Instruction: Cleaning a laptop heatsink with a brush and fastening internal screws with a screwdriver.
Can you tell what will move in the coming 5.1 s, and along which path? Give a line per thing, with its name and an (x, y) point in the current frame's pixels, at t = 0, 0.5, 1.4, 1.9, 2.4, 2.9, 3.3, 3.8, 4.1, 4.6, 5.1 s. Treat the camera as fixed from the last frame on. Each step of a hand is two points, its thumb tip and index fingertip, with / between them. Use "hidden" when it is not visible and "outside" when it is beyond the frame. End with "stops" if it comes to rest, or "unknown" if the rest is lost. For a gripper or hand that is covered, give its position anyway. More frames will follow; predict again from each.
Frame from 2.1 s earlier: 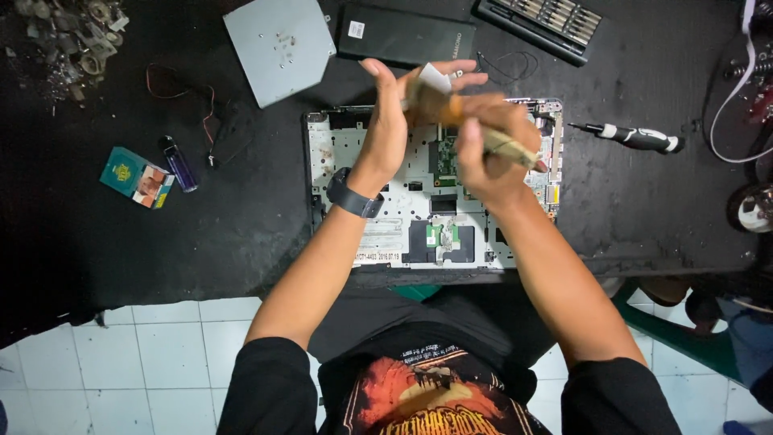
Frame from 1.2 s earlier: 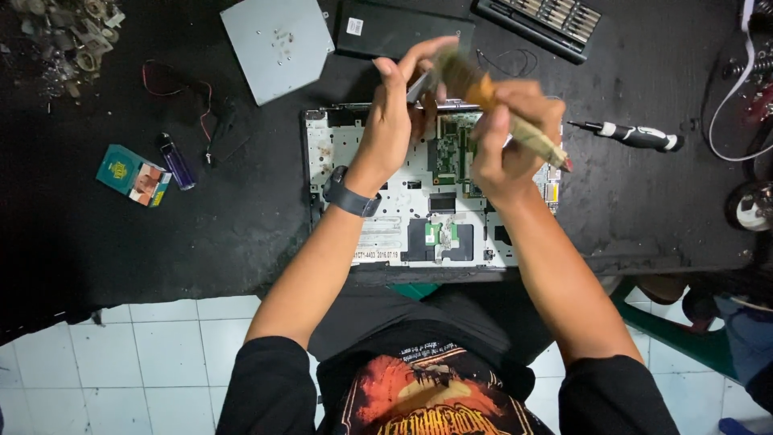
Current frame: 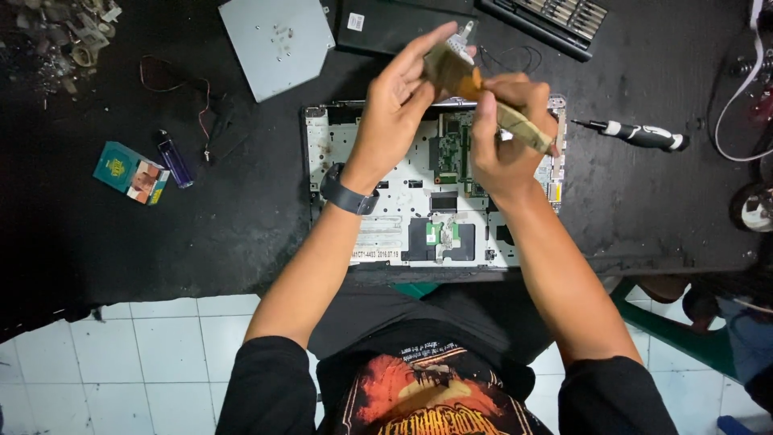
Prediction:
wooden-handled paintbrush: (489, 100) (485, 103) (513, 89) (515, 77) (487, 109) (490, 116) (495, 105) (484, 99) (484, 100) (525, 97) (496, 117)
small silver heatsink: (457, 51) (453, 51) (439, 48) (434, 45) (436, 42) (445, 51) (447, 49) (452, 47) (454, 51) (436, 63) (426, 78)
left hand: (444, 81)/(450, 29) (442, 83)/(439, 25) (433, 62)/(440, 21) (421, 59)/(431, 23) (411, 54)/(432, 24) (384, 52)/(439, 26) (395, 51)/(441, 30) (412, 55)/(443, 32) (408, 54)/(444, 37) (423, 61)/(435, 44) (404, 52)/(463, 59)
right hand: (490, 92)/(495, 93) (489, 96)/(488, 100) (519, 88)/(522, 88) (510, 85)/(517, 78) (485, 94)/(488, 105) (487, 96)/(488, 108) (493, 94)/(494, 93) (484, 91)/(489, 92) (483, 90)/(487, 92) (528, 95)/(526, 97) (492, 108)/(493, 115)

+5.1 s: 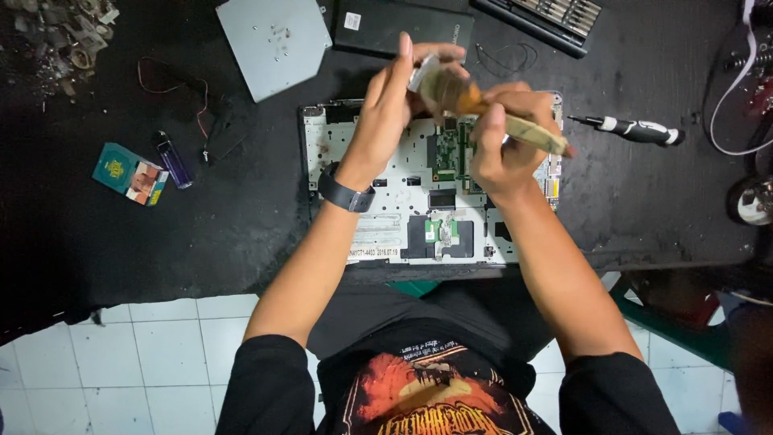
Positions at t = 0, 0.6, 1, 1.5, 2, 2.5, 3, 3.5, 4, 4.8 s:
wooden-handled paintbrush: (494, 115) (489, 118) (497, 128) (509, 115) (500, 125) (496, 136) (489, 135) (518, 119) (512, 117) (506, 113)
small silver heatsink: (425, 76) (414, 96) (419, 99) (423, 105) (419, 107) (422, 107) (423, 104) (428, 107) (426, 109) (431, 73)
left hand: (403, 51)/(462, 57) (383, 49)/(443, 82) (389, 50)/(447, 115) (391, 57)/(436, 71) (393, 58)/(445, 87) (393, 56)/(450, 108) (391, 57)/(443, 120) (407, 67)/(449, 88) (405, 60)/(434, 121) (418, 52)/(446, 56)
right hand: (491, 106)/(492, 113) (493, 110)/(492, 113) (496, 113)/(495, 123) (510, 114)/(511, 117) (506, 118)/(509, 121) (503, 112)/(509, 129) (486, 117)/(491, 126) (524, 104)/(526, 118) (522, 110)/(516, 114) (513, 97)/(516, 112)

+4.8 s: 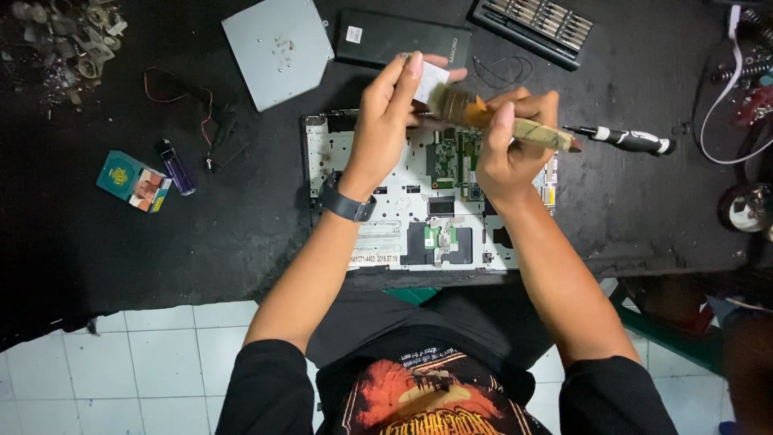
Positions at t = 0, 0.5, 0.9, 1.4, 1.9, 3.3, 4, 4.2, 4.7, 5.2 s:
wooden-handled paintbrush: (502, 122) (492, 129) (487, 122) (495, 109) (489, 111) (500, 107) (488, 112) (513, 109) (517, 118) (530, 121)
small silver heatsink: (430, 83) (434, 80) (424, 60) (434, 69) (447, 68) (430, 83) (442, 73) (434, 80) (432, 76) (421, 85)
left hand: (418, 64)/(445, 67) (419, 68)/(418, 76) (410, 64)/(414, 67) (426, 72)/(431, 74) (418, 69)/(457, 51) (383, 72)/(458, 64) (377, 68)/(452, 57) (374, 65)/(450, 54) (412, 69)/(441, 60) (445, 91)/(435, 28)
right hand: (509, 106)/(511, 121) (494, 106)/(496, 125) (494, 108)/(496, 117) (499, 103)/(504, 104) (489, 103)/(492, 102) (496, 102)/(501, 104) (490, 103)/(496, 112) (515, 99)/(518, 113) (521, 114)/(527, 119) (540, 117)/(538, 117)

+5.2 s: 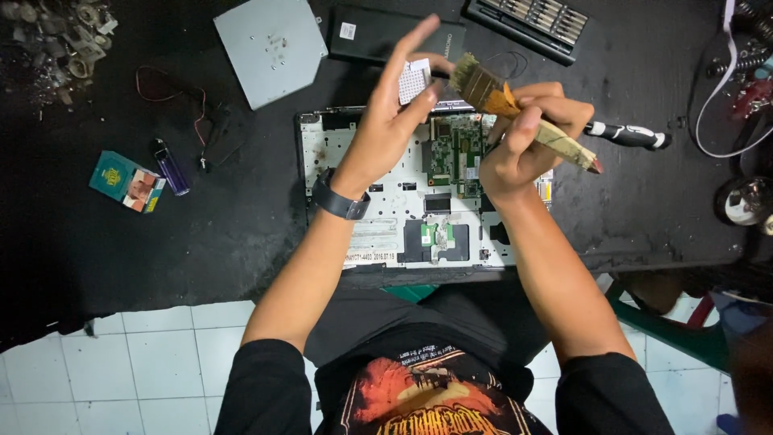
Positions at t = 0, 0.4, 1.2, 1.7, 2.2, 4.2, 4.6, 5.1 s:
wooden-handled paintbrush: (524, 116) (508, 117) (489, 122) (594, 104) (626, 188) (577, 195) stops
small silver heatsink: (414, 81) (419, 87) (425, 91) (409, 79) (433, 88) outside hidden hidden
left hand: (439, 87)/(427, 23) (438, 107)/(441, 58) (430, 121)/(447, 80) (429, 75)/(424, 73) (453, 95)/(464, 85) (407, 65)/(418, 59) (384, 51)/(395, 40) (418, 97)/(425, 88)
right hand: (534, 112)/(533, 112) (512, 114)/(513, 114) (492, 106)/(493, 116) (600, 106)/(613, 100) (603, 169)/(619, 199) outside (613, 283)/(611, 283) (594, 291)/(595, 288)

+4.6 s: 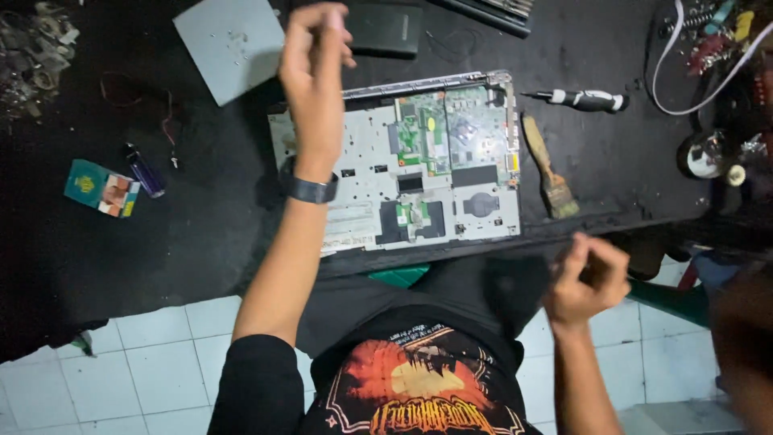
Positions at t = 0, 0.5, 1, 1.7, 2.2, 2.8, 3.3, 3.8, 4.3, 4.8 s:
black and white screwdriver: (577, 99) (577, 99) (577, 99) (577, 99) (577, 99) (577, 99) (577, 99) (632, 77) (594, 71) (582, 104)
left hand: (333, 29)/(345, 19) (372, 72)/(379, 63) (391, 206)/(376, 152) (390, 210)/(374, 158) (390, 219)/(375, 168) (390, 220)/(377, 168) (387, 221)/(376, 167) stops
right hand: (584, 244)/(583, 244) (570, 254)/(570, 252) (547, 170)/(552, 158) (448, 199)/(450, 158) (451, 207)/(448, 168) (546, 199)/(561, 182) (594, 115)/(612, 84) (670, 66)/(689, 63) (565, 80)/(671, 43) (547, 110)/(651, 82)

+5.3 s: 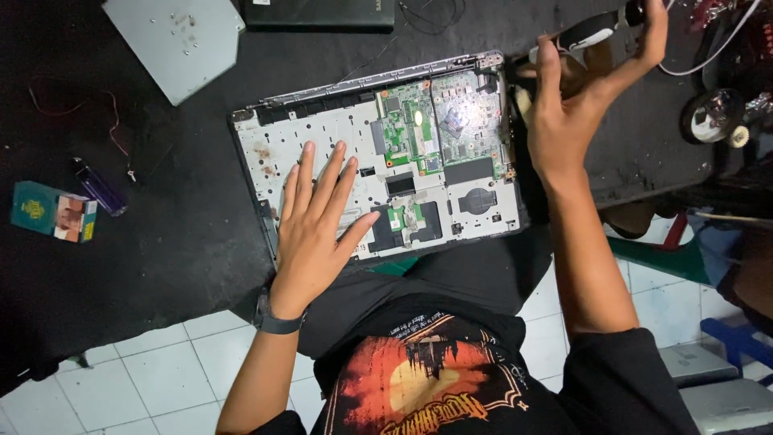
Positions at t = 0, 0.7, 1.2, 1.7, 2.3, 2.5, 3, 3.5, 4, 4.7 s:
black and white screwdriver: (580, 35) (581, 29) (576, 28) (549, 37) (548, 37) (549, 37) (558, 34) (568, 31) stops
right hand: (552, 38)/(652, 16) (552, 32)/(651, 9) (542, 36)/(637, 10) (516, 48)/(606, 11) (516, 48)/(607, 12) (517, 51)/(607, 14) (521, 47)/(625, 8) (530, 42)/(631, 10) (533, 40)/(630, 7) (518, 43)/(628, 8)

